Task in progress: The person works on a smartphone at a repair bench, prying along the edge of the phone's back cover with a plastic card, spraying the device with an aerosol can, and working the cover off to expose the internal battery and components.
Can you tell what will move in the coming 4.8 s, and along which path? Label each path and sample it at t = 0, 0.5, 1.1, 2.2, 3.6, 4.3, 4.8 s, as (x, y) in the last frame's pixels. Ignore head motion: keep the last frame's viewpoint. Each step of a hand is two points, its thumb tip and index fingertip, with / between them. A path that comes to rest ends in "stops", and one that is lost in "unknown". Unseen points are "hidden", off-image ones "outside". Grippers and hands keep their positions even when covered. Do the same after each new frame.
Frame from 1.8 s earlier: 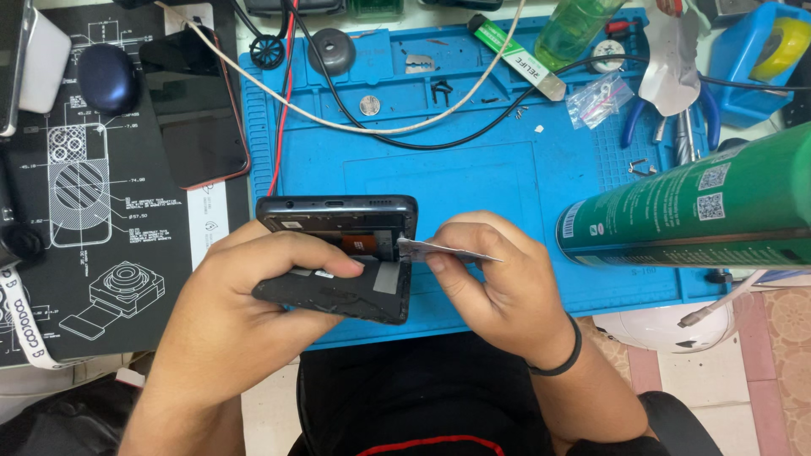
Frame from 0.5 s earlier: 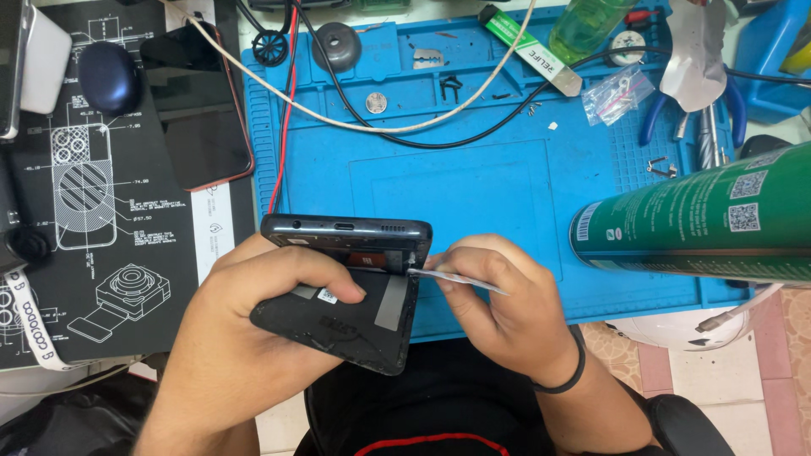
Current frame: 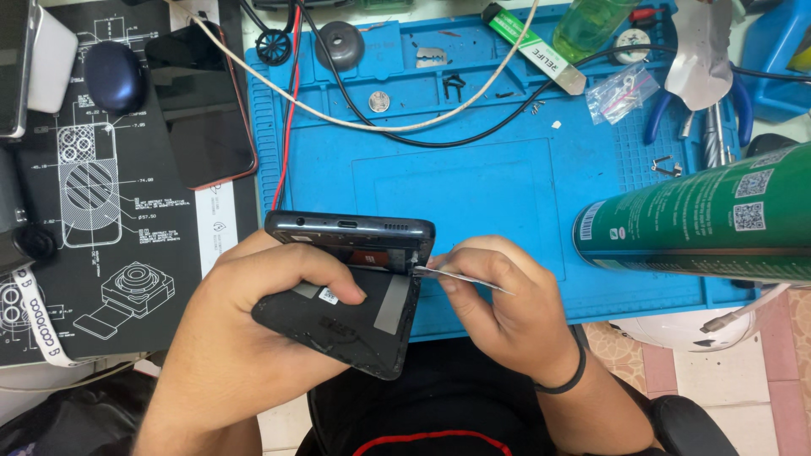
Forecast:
dark smartphone with loose back cover: (347, 269) (348, 260) (350, 238) (349, 213) (338, 214) (368, 215) (367, 237)
white printed plastic card: (461, 277) (457, 276) (469, 268) (459, 192) (431, 186) (469, 215) (474, 250)
green aerosol can: (710, 220) (710, 220) (710, 220) (753, 213) (604, 299) (707, 146) (668, 183)
left hand: (366, 344)/(350, 295) (372, 344)/(350, 288) (376, 321)/(340, 260) (386, 238)/(364, 188) (364, 203)/(346, 155) (391, 239)/(378, 185) (384, 277)/(384, 251)
right hand: (441, 279)/(452, 267) (439, 278)/(449, 265) (445, 276)/(450, 259) (754, 225)/outside (538, 287)/(518, 179) (681, 168)/(757, 85) (573, 366)/(727, 337)

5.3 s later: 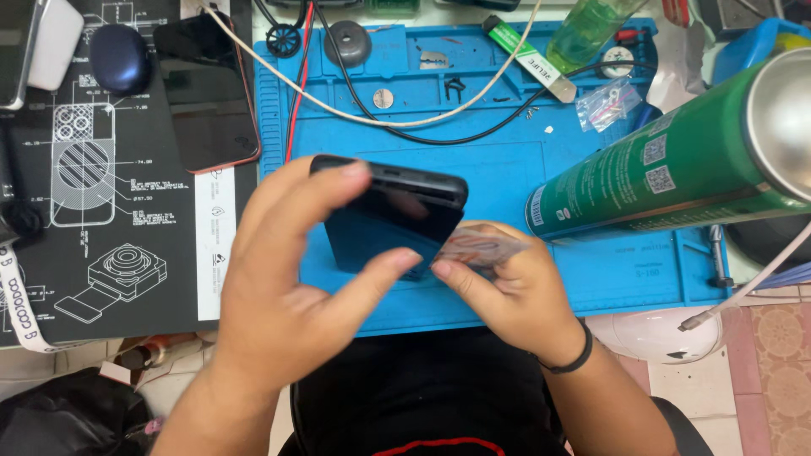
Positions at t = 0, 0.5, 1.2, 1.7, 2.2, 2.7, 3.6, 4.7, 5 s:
dark smartphone with loose back cover: (390, 215) (392, 230) (371, 261) (370, 269) (375, 266) (378, 262) (405, 199) (357, 280) (357, 297)
white printed plastic card: (479, 248) (469, 275) (470, 291) (465, 298) (472, 299) (477, 291) (466, 291) (499, 306) (494, 300)
left hand: (404, 258)/(352, 176) (472, 287)/(383, 250) (412, 344)/(381, 248) (416, 352)/(379, 260) (421, 356)/(389, 258) (432, 339)/(365, 253) (395, 252)/(389, 190) (398, 340)/(372, 269) (415, 302)/(377, 286)
right hand: (441, 271)/(443, 261) (440, 289)/(446, 267) (434, 292)/(451, 286) (429, 296)/(445, 287) (433, 292)/(448, 284) (437, 296)/(455, 284) (430, 319)/(431, 239) (454, 307)/(452, 287) (440, 306)/(437, 286)

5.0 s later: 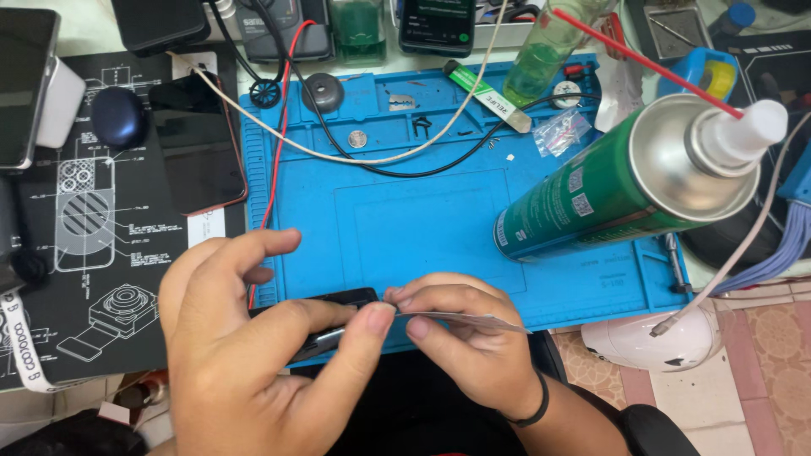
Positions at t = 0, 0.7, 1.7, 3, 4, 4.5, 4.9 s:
dark smartphone with loose back cover: (327, 324) (314, 355) (323, 355) (325, 387) (330, 385) (328, 373) (329, 373)
white printed plastic card: (461, 319) (481, 356) (400, 404) (416, 428) (421, 427) (423, 415) (421, 415)
green aerosol can: (621, 187) (621, 187) (621, 187) (686, 391) (620, 354) (648, 185) (653, 225)
left hand: (380, 326)/(345, 313) (367, 380)/(331, 333) outside/(343, 379) outside/(359, 454) outside outside/(365, 428) outside/(359, 431)
right hand: (413, 327)/(408, 309) (416, 354)/(419, 329) (405, 396)/(392, 364) (603, 335)/(607, 279) (561, 370)/(550, 310) (619, 193)/(641, 166) (644, 261)/(663, 231)

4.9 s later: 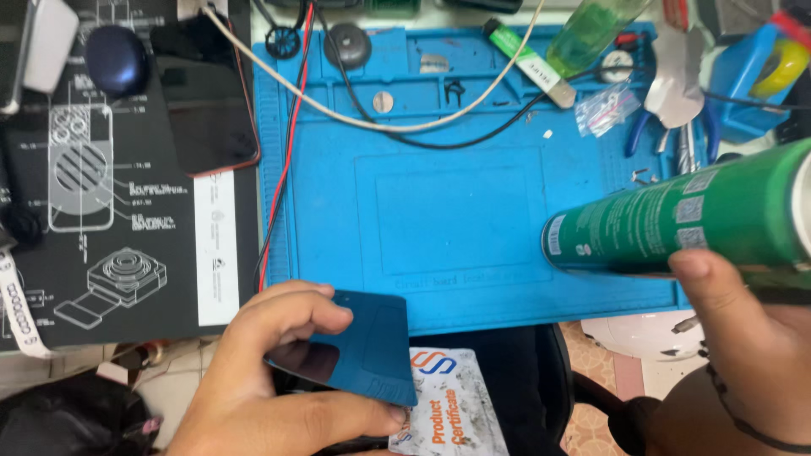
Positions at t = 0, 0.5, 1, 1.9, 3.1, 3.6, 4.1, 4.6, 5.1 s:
dark smartphone with loose back cover: (348, 357) (347, 345) (351, 331) (351, 347) (360, 375) (368, 377) stops
white printed plastic card: (446, 405) (435, 384) (427, 378) (429, 356) (500, 358) (465, 371) (461, 372) (453, 365) (449, 339)
green aerosol can: (691, 218) (661, 249) stops
left hand: (386, 455)/(383, 421) (368, 427)/(371, 398) (365, 392)/(368, 373) (351, 352)/(371, 327) (336, 326)/(355, 300) (349, 358)/(357, 324) (356, 352)/(372, 328) (363, 348)/(361, 332) (363, 358)/(384, 330)
right hand: (690, 257)/(712, 225) (474, 405)/(460, 355) (431, 379)/(424, 339) (415, 355)/(423, 321) (463, 364)/(479, 323) (436, 373)/(440, 328) (436, 368)/(430, 326) (429, 363)/(425, 314) (428, 340)/(417, 304)

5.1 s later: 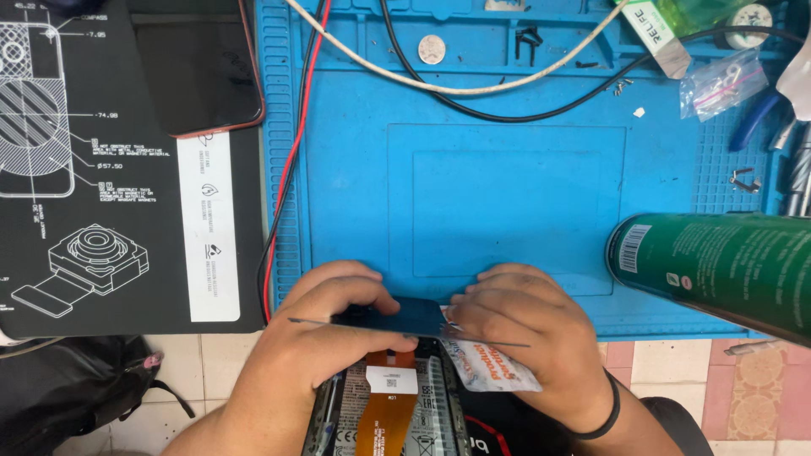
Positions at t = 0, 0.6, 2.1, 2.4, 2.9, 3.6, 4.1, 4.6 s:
dark smartphone with loose back cover: (390, 390) (385, 389) (371, 391) (368, 387) (364, 387) (348, 390) (331, 388) (325, 387)
white printed plastic card: (488, 360) (476, 355) (484, 327) (485, 320) (489, 319) stops
left hand: (384, 369)/(412, 342) (387, 355)/(409, 342) (361, 328)/(408, 281) (426, 388)/(396, 289) (450, 398)/(358, 302) (448, 396)/(357, 299) (438, 389)/(354, 284) (434, 392)/(354, 281)
right hand: (461, 356)/(453, 315) (458, 346)/(469, 322) (441, 316)/(448, 303) (442, 306)/(455, 299) (447, 302)/(462, 303) (454, 304)/(463, 291) stops

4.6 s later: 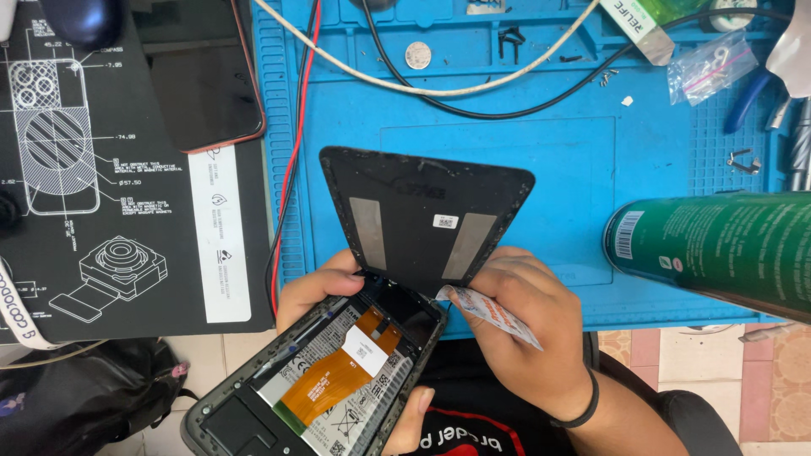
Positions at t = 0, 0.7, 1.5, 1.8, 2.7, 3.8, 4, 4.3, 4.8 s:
dark smartphone with loose back cover: (329, 377) (302, 362) (265, 320) (266, 316) (249, 275) (271, 302) (270, 313) (271, 329) (274, 319)
white printed plastic card: (492, 315) (482, 350) (479, 374) (484, 366) (458, 359) (477, 353) (482, 345) (485, 335) (483, 337)
green aerosol can: (727, 248) (727, 248) (727, 248) (727, 248) (727, 248) (727, 248) (727, 248) (727, 248) (806, 406)
left hand: (433, 380)/(355, 278) (427, 343)/(308, 225) (397, 306)/(349, 231) (399, 302)/(350, 230) (408, 292)/(352, 216) (400, 312)/(286, 213) (407, 311)/(276, 218) (414, 316)/(262, 235) (411, 311)/(267, 222)
right hand: (457, 298)/(464, 286) (446, 326)/(449, 293) (447, 354)/(449, 311) (442, 331)/(452, 300) (429, 320)/(432, 283) (444, 336)/(469, 270) (465, 349)/(516, 266) (719, 324)/outside (686, 342)/(804, 275)

